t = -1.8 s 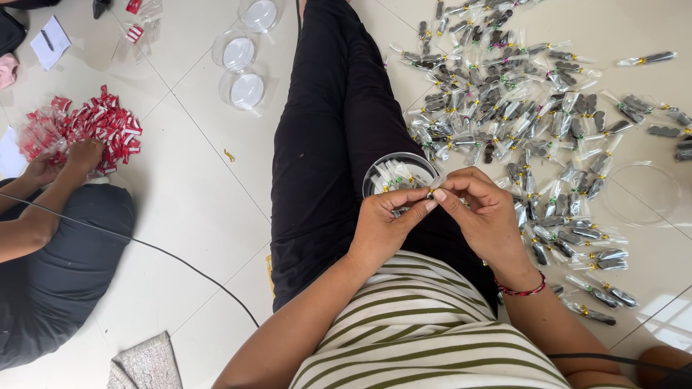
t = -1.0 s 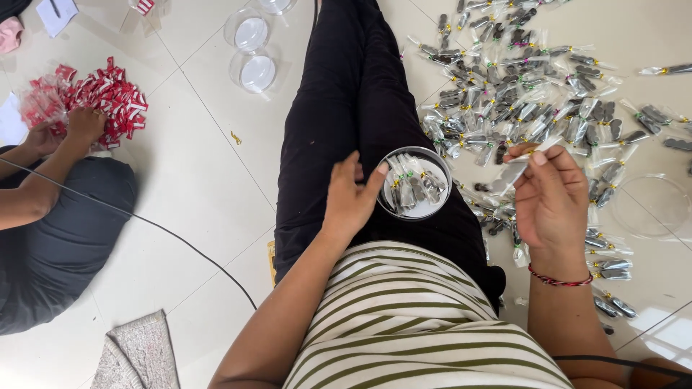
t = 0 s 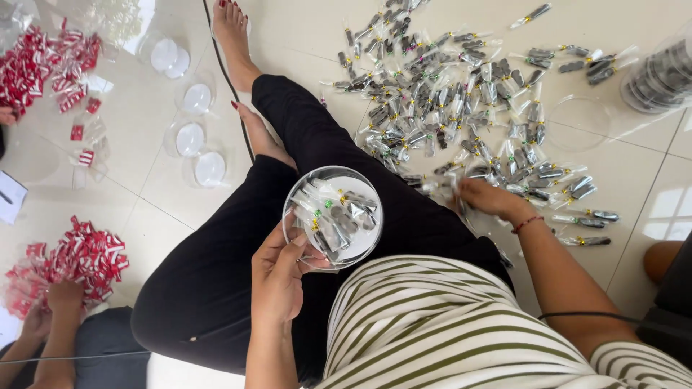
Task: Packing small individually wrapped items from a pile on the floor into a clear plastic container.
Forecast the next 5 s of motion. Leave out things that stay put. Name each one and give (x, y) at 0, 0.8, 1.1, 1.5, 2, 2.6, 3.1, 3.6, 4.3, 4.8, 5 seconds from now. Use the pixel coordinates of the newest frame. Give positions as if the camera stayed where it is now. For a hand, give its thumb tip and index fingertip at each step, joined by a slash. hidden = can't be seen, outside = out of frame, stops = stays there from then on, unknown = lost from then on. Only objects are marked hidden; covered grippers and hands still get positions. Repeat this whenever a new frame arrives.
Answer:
round clear plastic container: (333, 217) (305, 204) (314, 195) (288, 204) (280, 230) (193, 227) (242, 281) (392, 239) (485, 187) (472, 135) (472, 138)
wrapped dark item with gold tie: (454, 192) (444, 147) (433, 135) (420, 120) (426, 123) (435, 126) (519, 163) outside outside outside outside
left hand: (300, 241)/(301, 210) (240, 250)/(243, 209) (246, 247)/(246, 209) (225, 262)/(223, 221) (229, 281)/(230, 241) (166, 240)/(183, 197) (243, 253)/(261, 214) (356, 218)/(387, 163) (451, 185)/(470, 133) (439, 142)/(464, 100) (438, 153)/(473, 97)
right hand: (458, 191)/(454, 200) (445, 140)/(442, 145) (411, 208)/(387, 189) (421, 114)/(417, 119) (394, 135)/(389, 136) (442, 113)/(437, 123) (528, 147)/(523, 144) outside outside outside outside

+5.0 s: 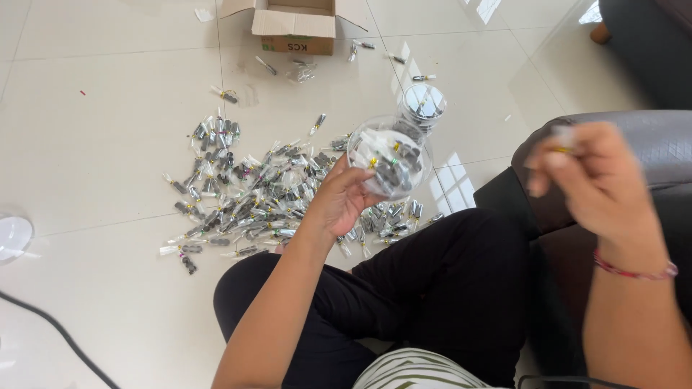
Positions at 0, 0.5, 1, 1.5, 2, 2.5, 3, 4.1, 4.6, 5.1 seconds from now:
round clear plastic container: (387, 159) (354, 236) (347, 240) (349, 224) (353, 226) (326, 218) (318, 205) (235, 190) (211, 199) (241, 191)
wrapped dark item with gold tie: (562, 144) (381, 198) (356, 214) (333, 240) (334, 248) hidden hidden hidden hidden hidden
left hand: (369, 176)/(371, 144) (325, 245)/(326, 231) (323, 224)/(322, 232) (318, 217)/(328, 231) (327, 220)/(332, 233) (313, 225)/(309, 214) (314, 231)/(297, 210) (239, 221)/(213, 206) (216, 230)/(188, 216) (242, 221)/(219, 208)
right hand: (554, 161)/(563, 144) (379, 184)/(368, 193) (361, 225)/(357, 208) (334, 242)/(334, 237) (339, 246)/(332, 249) (382, 222)/(381, 214) (345, 277)/(344, 263) (334, 224)/(332, 201) (242, 254)/(238, 224) (307, 276)/(296, 249)

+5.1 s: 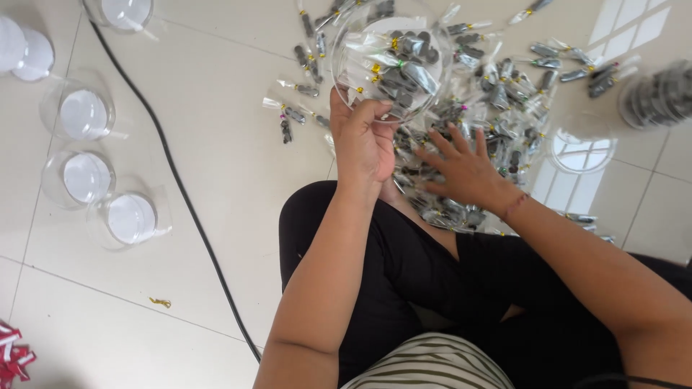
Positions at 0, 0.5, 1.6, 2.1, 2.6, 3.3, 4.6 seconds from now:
round clear plastic container: (391, 62) (449, 83) (495, 115) (535, 130) (522, 125) (527, 137) (528, 166)
wrapped dark item with green tie: hidden hidden (631, 120) (637, 123) (519, 153) hidden hidden
left hand: (383, 110)/(355, 82) (427, 128)/(401, 105) (463, 147)/(459, 97) (505, 166)/(495, 109) (492, 165)/(485, 118) (508, 150)/(496, 115) (515, 164)/(492, 136)
right hand: (428, 187)/(421, 151) (543, 167)/(535, 162) (629, 135)/(633, 120) (640, 139)/(639, 110) (531, 162)/(527, 148) (564, 157)/(573, 154) (574, 165)/(548, 138)

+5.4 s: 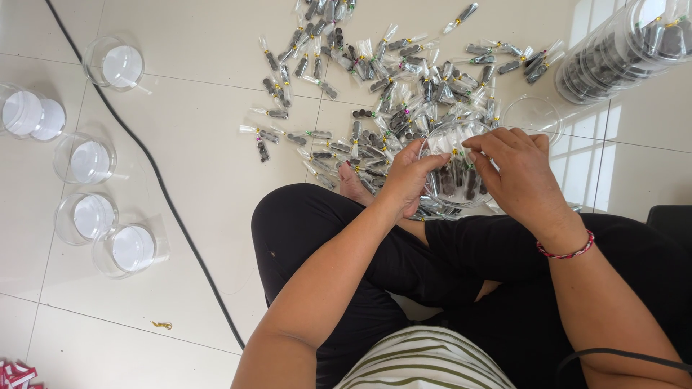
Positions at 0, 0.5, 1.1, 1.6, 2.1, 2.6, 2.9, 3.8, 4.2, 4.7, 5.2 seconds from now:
round clear plastic container: (455, 164) (455, 156) (439, 134) (440, 136) (441, 133) (435, 124) (441, 123) (454, 112) (453, 118) (465, 126) (470, 141)
wrapped dark item: hidden hidden hidden hidden hidden (444, 190) (527, 145) hidden hidden hidden hidden
wrapped dark item with green tie: hidden hidden hidden hidden hidden hidden hidden hidden hidden (589, 115) (495, 142)
left hand: (443, 158)/(432, 142) (435, 150)/(431, 144) (425, 130)/(412, 128) (426, 133)/(412, 131) (420, 141)/(416, 128) (408, 128)/(403, 130) (421, 120)/(393, 111) (427, 105)/(421, 111) (425, 112)/(424, 114) (458, 145)/(444, 110) (461, 156)/(447, 117)
right hand: (475, 159)/(467, 150) (519, 124)/(525, 113) (462, 190)/(466, 189) (444, 181)/(452, 182) (473, 180)/(469, 165) (444, 199)/(447, 195) (527, 163)/(534, 136) (453, 174)/(447, 166) (464, 167)/(460, 152) (672, 123)/(609, 109) (504, 144)/(509, 135)

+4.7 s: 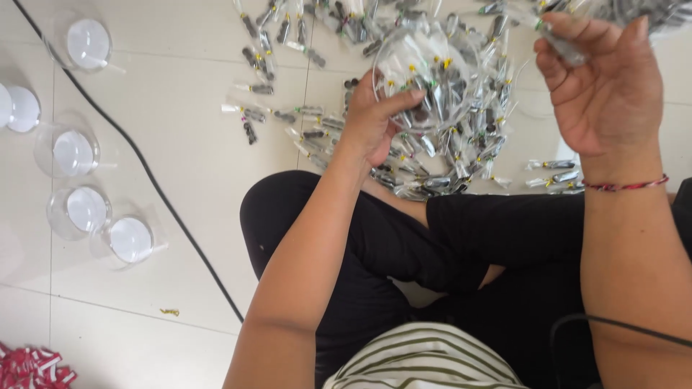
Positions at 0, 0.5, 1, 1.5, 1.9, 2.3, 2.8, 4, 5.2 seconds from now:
round clear plastic container: (425, 78) (436, 94) (422, 77) (411, 71) (403, 69) (402, 66) (427, 86) (443, 119) (398, 105)
wrapped dark item with green tie: (551, 36) (456, 89) (481, 71) hidden hidden hidden hidden hidden hidden
wrapped dark item with pink tie: hidden hidden hidden hidden (416, 152) (445, 116) (445, 86) (463, 128) (419, 106)
left hand: (417, 99)/(403, 64) (424, 112)/(410, 72) (416, 97)/(382, 74) (401, 82)/(391, 62) (390, 84)/(379, 59) (392, 78)/(379, 56) (419, 101)/(409, 79) (431, 130)/(429, 97) (367, 92)/(366, 93)
right hand: (648, 25)/(575, 24) (467, 90)/(469, 78) (494, 78)/(495, 53) (429, 146)/(430, 147) (415, 166)/(423, 155) (444, 123)/(448, 117) (449, 82)/(452, 82) (477, 101)/(438, 85) unknown

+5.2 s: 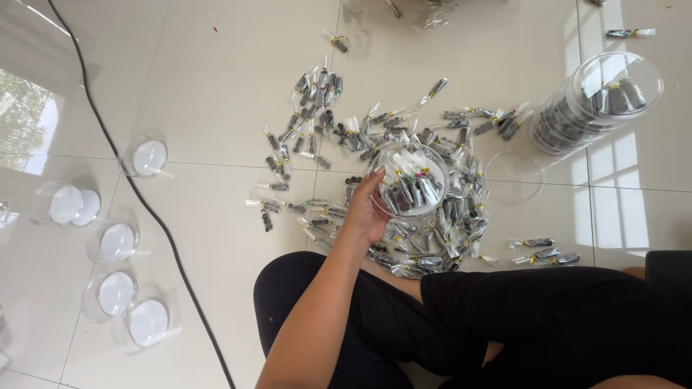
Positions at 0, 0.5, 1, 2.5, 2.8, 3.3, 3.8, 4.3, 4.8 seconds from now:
round clear plastic container: (409, 180) (412, 150) (402, 154) (381, 141) (375, 142) (392, 166) (395, 164) (425, 179) (422, 175)
wrapped dark item with pink tie: (426, 183) (428, 151) (420, 155) (400, 139) (393, 141) (407, 162) (408, 168) (435, 189) hidden
wrapped dark item with twist tie: hidden hidden (440, 219) (445, 167) (459, 157) (492, 112) (507, 111) (509, 123) (415, 183)
left hand: (383, 170)/(382, 170) (379, 143)/(386, 150) (368, 143)/(380, 144) (347, 129)/(365, 129) (346, 129)/(357, 129) (352, 152)/(371, 151) (361, 153)/(377, 151) (389, 169)/(403, 171) (378, 170)/(397, 178)

